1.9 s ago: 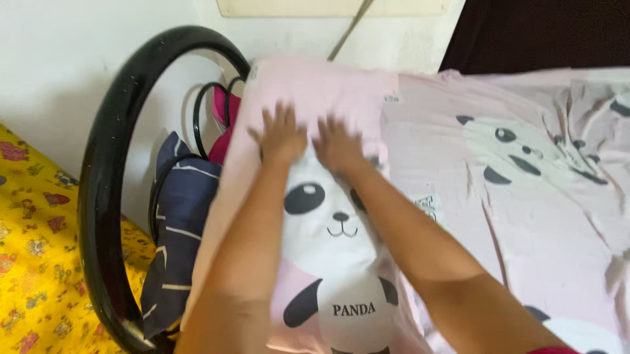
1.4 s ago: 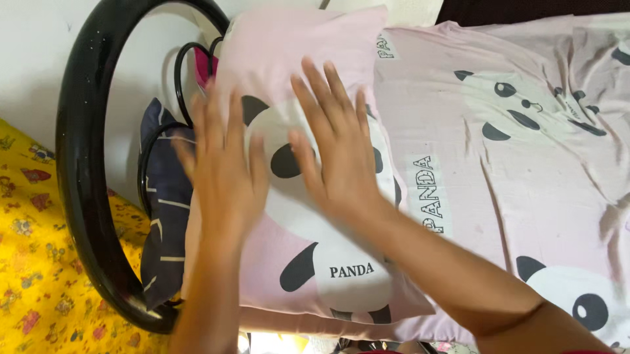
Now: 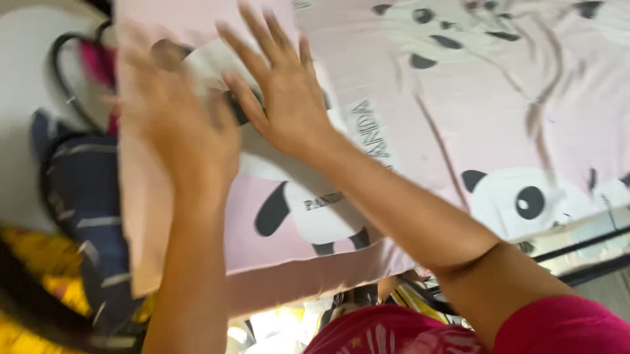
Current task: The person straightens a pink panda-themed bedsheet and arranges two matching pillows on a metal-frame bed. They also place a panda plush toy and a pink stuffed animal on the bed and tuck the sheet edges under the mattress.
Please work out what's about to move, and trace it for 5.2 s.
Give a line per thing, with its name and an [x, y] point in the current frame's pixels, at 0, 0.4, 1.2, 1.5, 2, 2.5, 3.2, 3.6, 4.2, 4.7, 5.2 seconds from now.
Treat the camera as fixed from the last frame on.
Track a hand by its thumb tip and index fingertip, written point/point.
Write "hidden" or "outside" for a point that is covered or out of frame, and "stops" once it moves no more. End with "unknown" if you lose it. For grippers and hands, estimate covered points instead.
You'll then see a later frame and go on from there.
left hand: [236, 116]/[199, 81] [404, 102]/[398, 60] [577, 143]/[569, 132] outside outside outside [597, 114]/[583, 111] [609, 111]/[587, 99] outside outside outside
right hand: [253, 108]/[248, 65] [365, 137]/[366, 119] [543, 129]/[537, 130] outside outside outside outside outside/[616, 76] outside outside outside

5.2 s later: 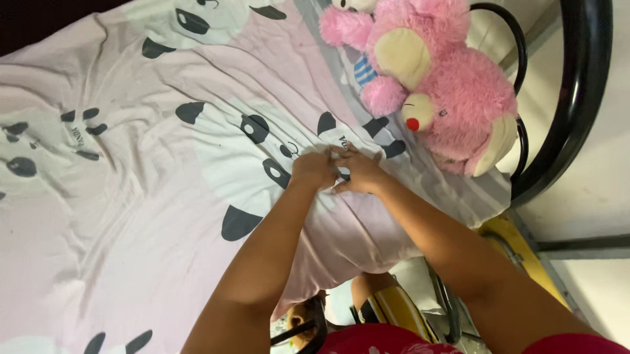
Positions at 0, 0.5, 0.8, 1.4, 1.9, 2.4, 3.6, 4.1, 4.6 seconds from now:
black and white panda plush: [354, 5] [354, 5] [354, 5] outside [188, 95] [221, 134] stops
left hand: [336, 181]/[327, 158] [339, 164]/[334, 155] [346, 61]/[328, 43] [354, 17]/outside outside [266, 46]/[254, 47] outside outside outside
right hand: [335, 200]/[328, 168] [334, 182]/[334, 164] [351, 69]/[339, 49] outside [242, 64]/[232, 47] [290, 5]/outside outside outside outside

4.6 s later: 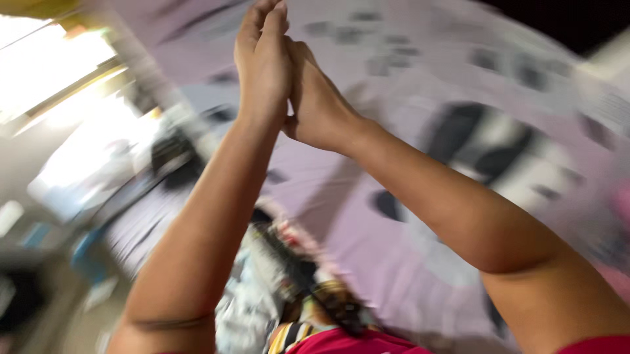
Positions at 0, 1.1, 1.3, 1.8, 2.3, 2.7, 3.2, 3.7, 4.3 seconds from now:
pink panda-print bedsheet: [384, 103] [438, 114] [429, 115] [446, 110] [473, 109] [485, 111] [494, 111] [506, 108] [509, 110]
left hand: [276, 16]/[278, 7] [603, 168]/[580, 154] [598, 163]/[583, 145] [597, 164]/[599, 142] [612, 160]/[619, 142] [606, 127]/[609, 122] [601, 128]/[609, 114] [606, 114]/[601, 113] [614, 136]/[615, 134]
right hand: [278, 122]/[270, 57] [591, 154]/[612, 163] [610, 155]/[624, 157] [629, 153]/outside outside [608, 115]/[607, 128] [620, 127]/[624, 128] [619, 144]/[624, 138] outside

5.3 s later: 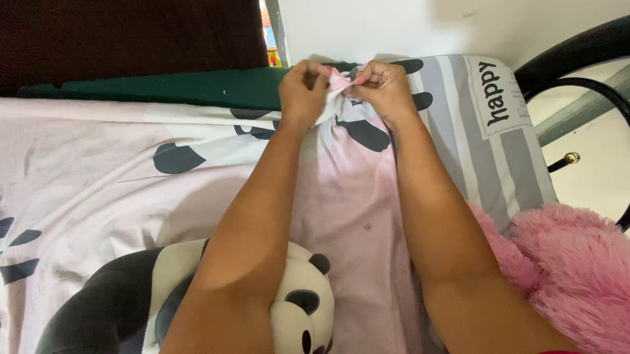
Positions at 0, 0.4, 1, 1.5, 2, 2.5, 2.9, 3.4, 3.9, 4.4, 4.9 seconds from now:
pink panda-print bedsheet: [177, 211] [177, 209] [180, 200] [157, 208] [145, 192] [142, 198] [126, 205] [59, 183] [56, 206] [57, 207] [87, 199]
small pink clip: [334, 73] [289, 62] [283, 39] hidden hidden hidden hidden hidden hidden hidden hidden
left hand: [325, 75]/[325, 71] [290, 60]/[291, 51] [273, 45]/[271, 40] [305, 58]/[297, 54] [278, 42]/[267, 44] [280, 48]/[273, 54] [280, 52]/[267, 55] [144, 3]/outside [178, 40]/[168, 35] [181, 31]/[172, 45] [160, 35]/[149, 46]
right hand: [350, 90]/[359, 85] [347, 93]/[346, 81] [338, 86]/[333, 80] [360, 37]/[362, 36] [348, 51]/[358, 40] [311, 52]/[316, 54] [303, 45]/[312, 55] [280, 41]/[298, 67] [284, 34]/[293, 43] [197, 41]/[243, 51] [220, 41]/[264, 62]

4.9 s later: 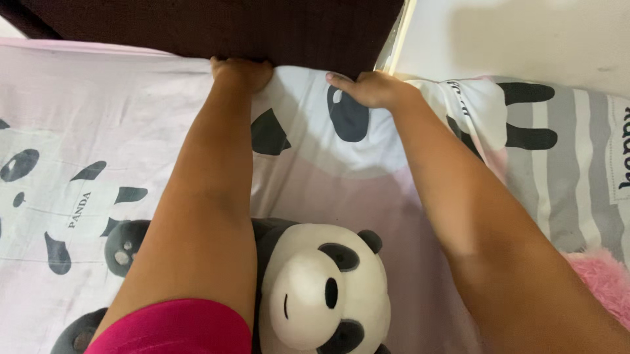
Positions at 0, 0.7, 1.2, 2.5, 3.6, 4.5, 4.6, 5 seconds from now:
pink panda-print bedsheet: [162, 192] [195, 172] [274, 197] outside stops
left hand: [268, 61]/[253, 67] [350, 96]/[317, 69] [484, 162]/[475, 126] [493, 317]/[502, 272] outside outside outside outside
right hand: [329, 78]/[358, 99] [519, 101]/[518, 102] [552, 131]/[571, 117] [537, 214]/[542, 202] outside outside outside outside

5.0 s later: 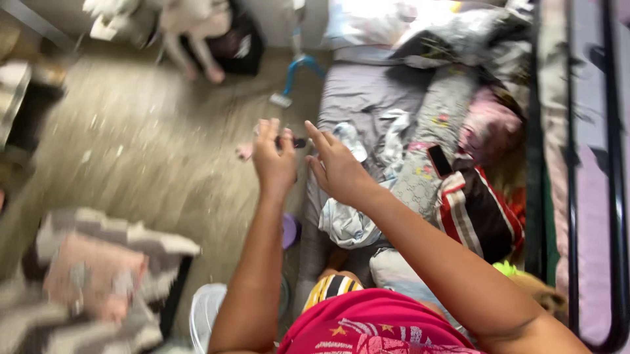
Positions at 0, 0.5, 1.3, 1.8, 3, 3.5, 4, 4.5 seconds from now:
left hand: [287, 132]/[274, 121] outside outside outside outside outside outside outside
right hand: [312, 161]/[309, 123] outside outside unknown

